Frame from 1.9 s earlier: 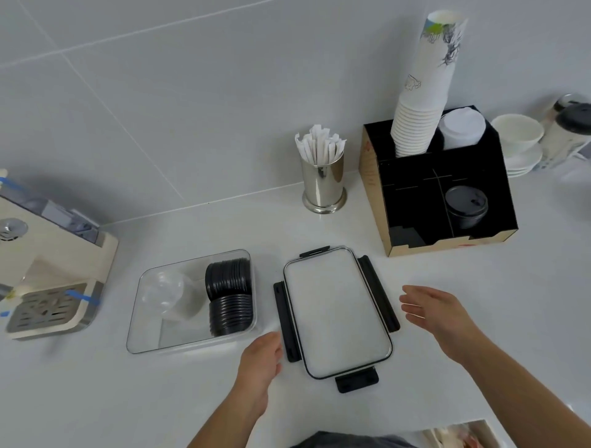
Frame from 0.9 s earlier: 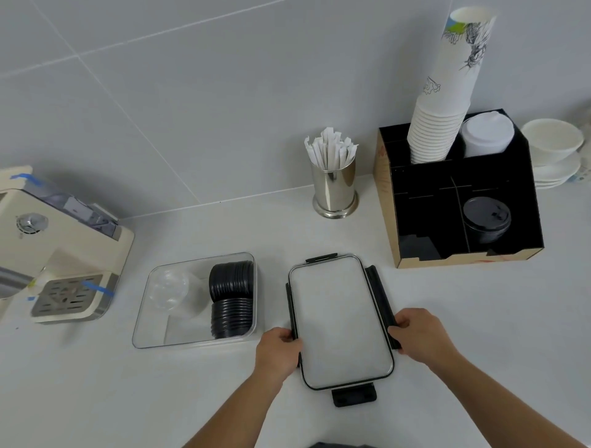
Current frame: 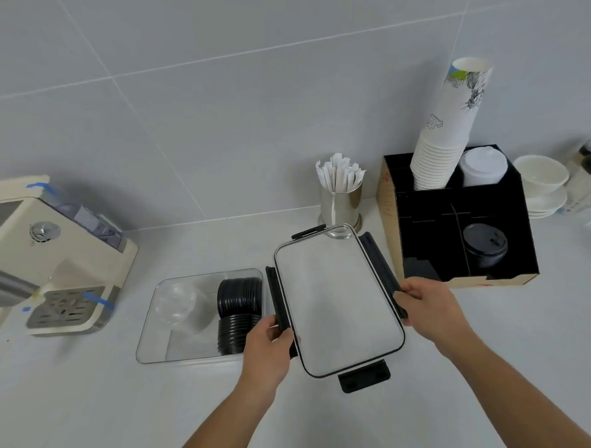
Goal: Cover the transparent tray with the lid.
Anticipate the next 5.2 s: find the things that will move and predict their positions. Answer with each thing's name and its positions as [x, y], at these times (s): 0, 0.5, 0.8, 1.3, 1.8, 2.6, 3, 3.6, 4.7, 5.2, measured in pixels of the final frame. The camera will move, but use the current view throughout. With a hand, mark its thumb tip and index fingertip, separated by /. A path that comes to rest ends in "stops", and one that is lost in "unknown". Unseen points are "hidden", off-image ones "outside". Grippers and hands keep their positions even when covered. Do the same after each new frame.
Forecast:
clear rectangular lid with black latches: [338, 300] [260, 282] [213, 274] [153, 243] [160, 232] [133, 266] [138, 270] [154, 251] [193, 289] [198, 295]
left hand: [291, 335]/[296, 323] [218, 297]/[225, 303] [167, 289]/[176, 291] [118, 271]/[122, 269] [129, 270]/[146, 267] [52, 249]/[104, 258] [46, 246]/[84, 254] [81, 262]/[87, 251] [134, 283]/[137, 284] [138, 288]/[145, 285]
right hand: [398, 295]/[391, 302] [324, 269]/[315, 272] [277, 245]/[269, 248] [219, 260]/[214, 262] [171, 266]/[197, 244] [195, 288]/[185, 290] [219, 279]/[187, 265] [247, 244]/[254, 199] [251, 275]/[251, 272] [255, 282]/[255, 281]

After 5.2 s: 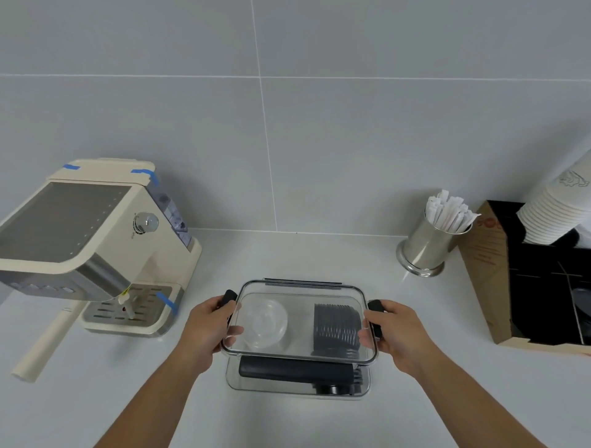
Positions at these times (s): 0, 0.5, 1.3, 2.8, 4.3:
clear rectangular lid with black latches: [300, 321] [300, 332] [300, 340] stops
left hand: [232, 301]/[236, 298] [231, 316]/[230, 313] [232, 324]/[232, 336] [234, 332]/[231, 337] [233, 331]/[236, 327]
right hand: [365, 316]/[363, 314] [367, 329]/[364, 326] [361, 335]/[360, 325] [362, 339]/[359, 339] [365, 338]/[362, 342]

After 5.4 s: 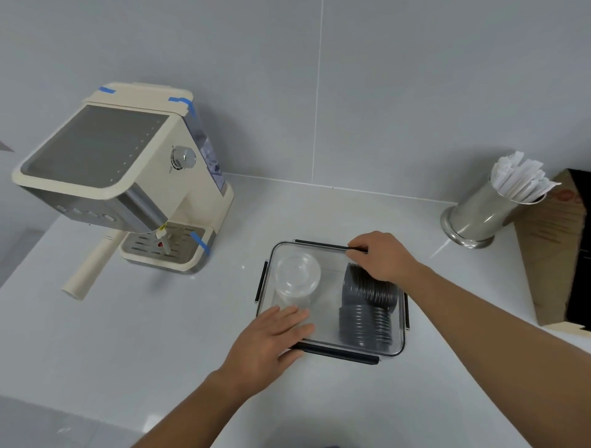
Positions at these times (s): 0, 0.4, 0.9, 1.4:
left hand: [301, 352]/[310, 330] [303, 342]/[310, 329] [307, 350]/[310, 325] [266, 302]/[263, 284]
right hand: [350, 250]/[349, 247] [348, 250]/[347, 255] [355, 253]/[351, 253] [396, 304]/[392, 285]

